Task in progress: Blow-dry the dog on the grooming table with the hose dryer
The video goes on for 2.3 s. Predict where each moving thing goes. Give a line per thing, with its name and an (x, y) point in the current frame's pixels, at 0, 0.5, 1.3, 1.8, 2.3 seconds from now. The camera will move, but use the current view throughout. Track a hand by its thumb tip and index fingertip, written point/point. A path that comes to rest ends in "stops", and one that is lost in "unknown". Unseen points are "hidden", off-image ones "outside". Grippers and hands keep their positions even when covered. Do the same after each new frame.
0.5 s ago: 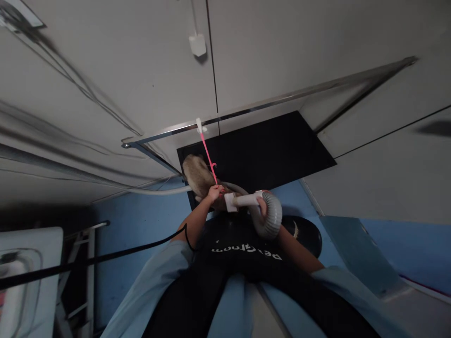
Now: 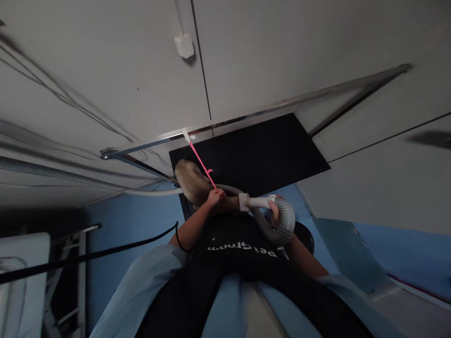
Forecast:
white dryer nozzle with gray hose: (259, 202) (212, 189) (186, 213) (259, 199) (304, 195)
pink grooming leash: (202, 166) (207, 160) (219, 159) (227, 157) (222, 158)
light brown dog: (197, 185) (197, 186) (215, 178) (226, 174) (228, 176)
left hand: (224, 190)/(224, 193) (214, 198)/(213, 192) unknown
right hand: (267, 198)/(265, 197) (217, 188)/(220, 176) (178, 211)/(175, 211) (263, 204)/(275, 196) (323, 198)/(327, 190)

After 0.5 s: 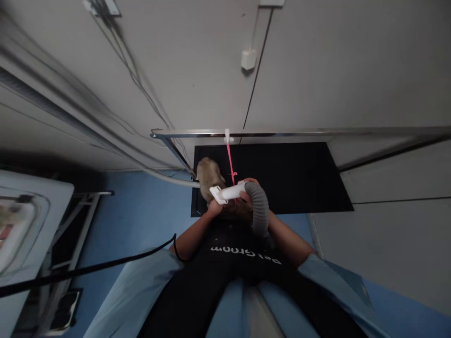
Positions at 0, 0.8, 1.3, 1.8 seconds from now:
white dryer nozzle with gray hose: (232, 192) (203, 207) (278, 218) (328, 229)
pink grooming leash: (230, 164) (242, 166) (249, 167) (246, 166)
light brown dog: (214, 185) (232, 183) (244, 182) (247, 185)
right hand: (238, 193)/(243, 182) (196, 203)/(193, 202) (282, 224)/(296, 219) (350, 239)/(356, 232)

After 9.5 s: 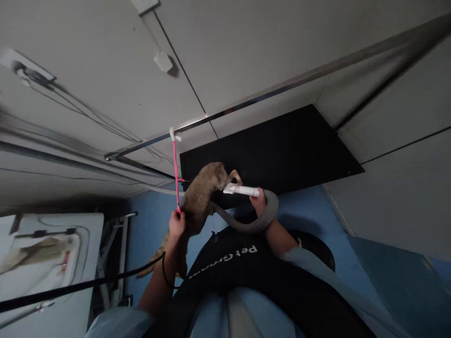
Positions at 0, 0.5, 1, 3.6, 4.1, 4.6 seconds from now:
white dryer nozzle with gray hose: hidden hidden (238, 177) hidden hidden (230, 214)
light brown dog: (198, 199) (199, 199) (201, 200) hidden hidden (207, 195)

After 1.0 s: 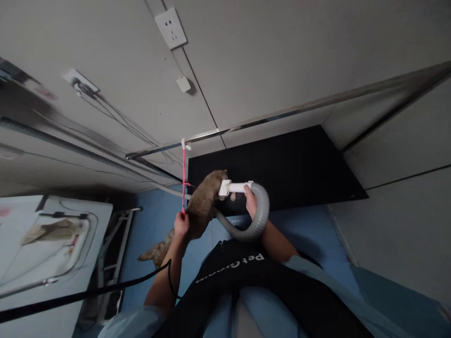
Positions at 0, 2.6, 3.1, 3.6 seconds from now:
white dryer nozzle with gray hose: (237, 188) hidden hidden (227, 222)

